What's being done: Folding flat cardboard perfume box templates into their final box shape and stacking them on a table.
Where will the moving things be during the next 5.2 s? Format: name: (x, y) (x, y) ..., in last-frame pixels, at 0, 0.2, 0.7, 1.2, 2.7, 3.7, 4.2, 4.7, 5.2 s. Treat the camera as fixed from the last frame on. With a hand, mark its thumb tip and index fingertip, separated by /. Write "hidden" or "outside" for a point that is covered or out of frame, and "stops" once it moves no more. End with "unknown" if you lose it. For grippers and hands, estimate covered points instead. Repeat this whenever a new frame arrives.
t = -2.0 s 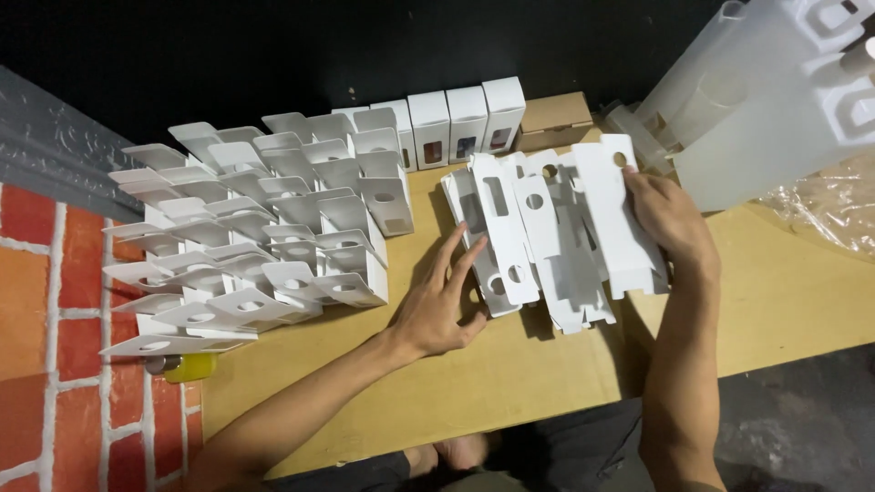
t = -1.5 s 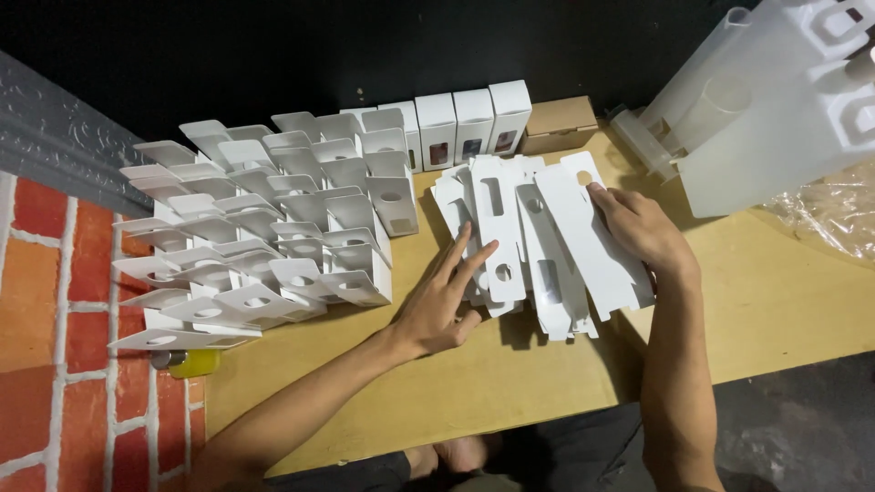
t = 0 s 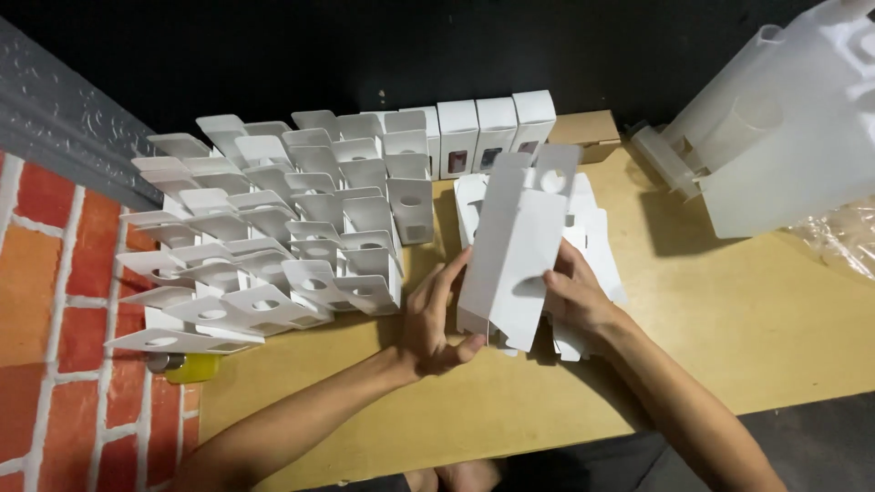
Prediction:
white cardboard perfume box template: (515, 253) (517, 256) (519, 255) (515, 256) (505, 271) (486, 264) (490, 262) (493, 277) (493, 309)
left hand: (481, 348)/(467, 252) (494, 352)/(476, 270) (484, 315)/(469, 317) (497, 307)/(472, 313) (488, 329)/(489, 264) (483, 314)/(481, 318) (474, 343)/(459, 268) (494, 339)/(479, 300) (473, 341)/(505, 330)
right hand: (541, 271)/(515, 228) (518, 295)/(505, 235) (490, 282)/(497, 270) (489, 278)/(491, 272) (504, 273)/(503, 250) (492, 286)/(494, 252) (497, 284)/(535, 208) (521, 290)/(508, 230) (546, 314)/(517, 248)

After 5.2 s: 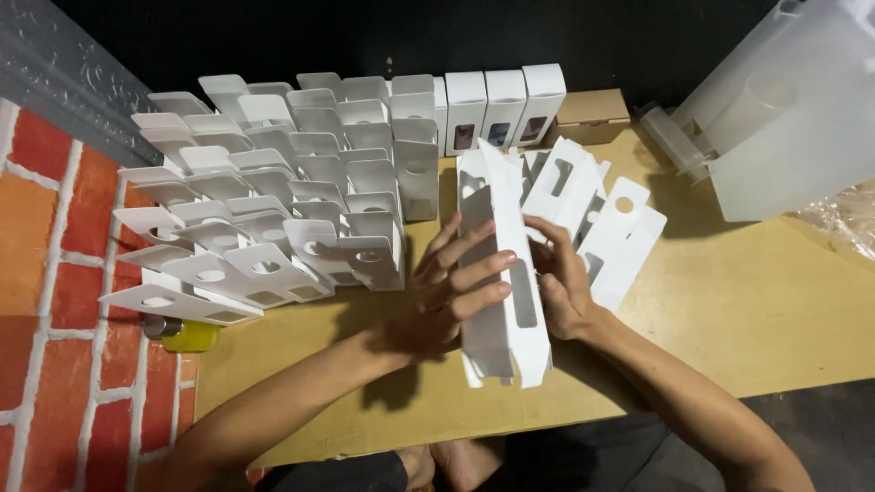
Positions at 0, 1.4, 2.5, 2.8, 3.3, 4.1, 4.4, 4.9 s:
white cardboard perfume box template: (500, 271) (513, 287) (509, 299) (508, 291) (498, 305) (505, 308) (509, 312) (513, 329)
left hand: (480, 299)/(514, 287) (521, 321)/(533, 260) (493, 300)/(498, 292) (490, 289)/(514, 264) (480, 317)/(489, 307) (475, 314)/(482, 319) (483, 314)/(469, 315) (510, 318)/(523, 306)
right hand: (555, 278)/(525, 213) (505, 333)/(528, 280) (513, 341)/(527, 300) (511, 335)/(514, 299) (502, 346)/(505, 305) (504, 328)/(554, 314) (507, 309)/(522, 272) (559, 333)/(512, 289)

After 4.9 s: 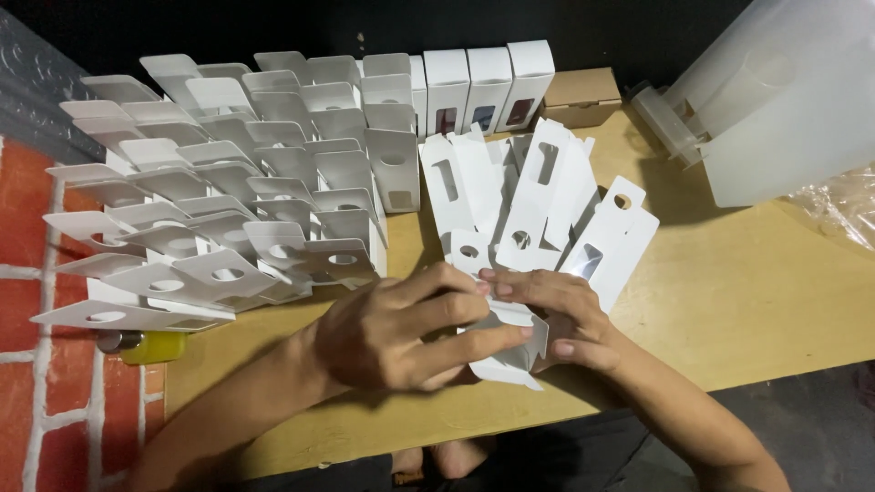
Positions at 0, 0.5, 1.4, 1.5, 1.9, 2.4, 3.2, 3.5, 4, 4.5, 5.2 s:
left hand: (500, 332)/(515, 322) (503, 385)/(538, 350) (494, 341)/(537, 332) (497, 345)/(537, 332) (507, 347)/(537, 332) (494, 321)/(508, 323) (488, 325)/(521, 307) (489, 327)/(503, 311) (486, 333)/(498, 309) (487, 332)/(502, 317) (514, 362)/(499, 322)
right hand: (553, 343)/(501, 294) (571, 361)/(509, 312) (540, 364)/(531, 337) (541, 354)/(532, 334) (538, 341)/(514, 298) (527, 340)/(533, 334) (526, 324)/(538, 319) (512, 343)/(543, 329) (512, 353)/(547, 328) (528, 336)/(549, 330) (504, 362)/(562, 343)

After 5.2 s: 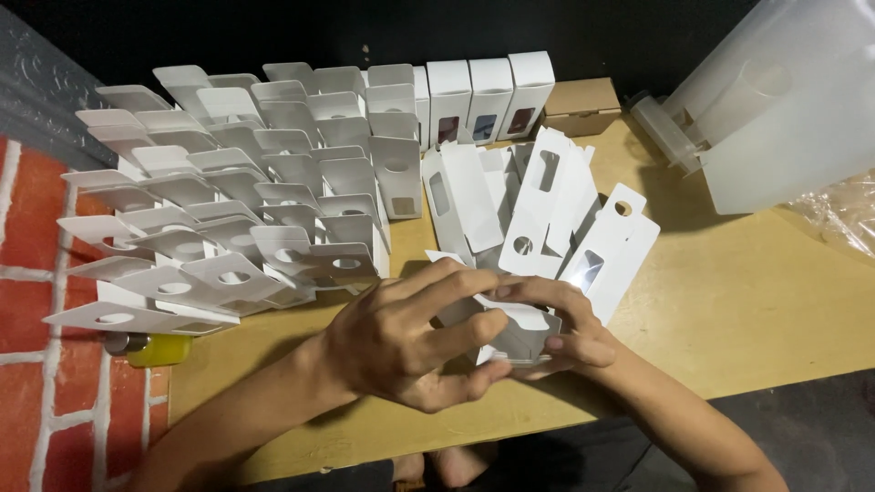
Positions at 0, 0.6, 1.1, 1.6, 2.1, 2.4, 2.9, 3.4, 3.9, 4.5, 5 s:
white cardboard perfume box template: (509, 331) (499, 328) (497, 329) (496, 330) (495, 330) (496, 324) (489, 320) (492, 324) (493, 324) (506, 323) (500, 306)
left hand: (511, 363)/(496, 323) (493, 339)/(501, 324) (493, 331)/(509, 301) (487, 336)/(514, 299) (485, 336)/(520, 295) (493, 346)/(522, 289) (493, 319)/(508, 295) (489, 318)/(508, 302) (515, 366)/(520, 311) (520, 363)/(510, 303) (499, 354)/(501, 298)
right hand: (501, 364)/(559, 345) (517, 368)/(514, 330) (512, 364)/(512, 313) (509, 364)/(509, 319) (503, 362)/(502, 315) (514, 357)/(529, 316) (503, 357)/(525, 320) (492, 358)/(519, 331) (518, 370)/(540, 328) (528, 363)/(557, 321) (516, 351)/(540, 302)

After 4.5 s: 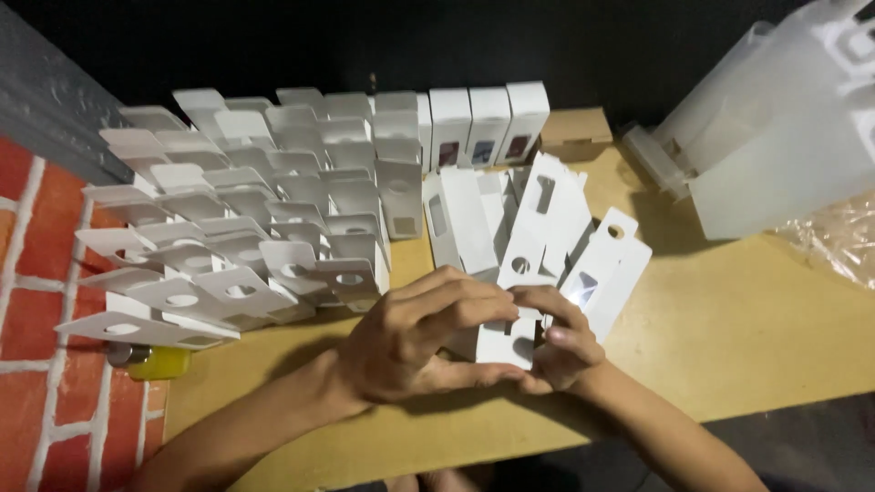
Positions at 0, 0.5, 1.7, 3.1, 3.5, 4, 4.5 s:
white cardboard perfume box template: (503, 338) (498, 322) (499, 294) (500, 294) (497, 300) (545, 277) (497, 298)
left hand: (517, 375)/(508, 317) (497, 369)/(499, 313) (486, 320)/(471, 266) (482, 318)/(470, 264) (474, 320)/(472, 267) (488, 341)/(468, 284) (486, 372)/(485, 319)
right hand: (524, 378)/(552, 337) (513, 367)/(536, 319) (530, 330)/(541, 296) (527, 330)/(543, 288) (524, 335)/(525, 299) (619, 286)/(623, 242) (565, 262)/(566, 207)

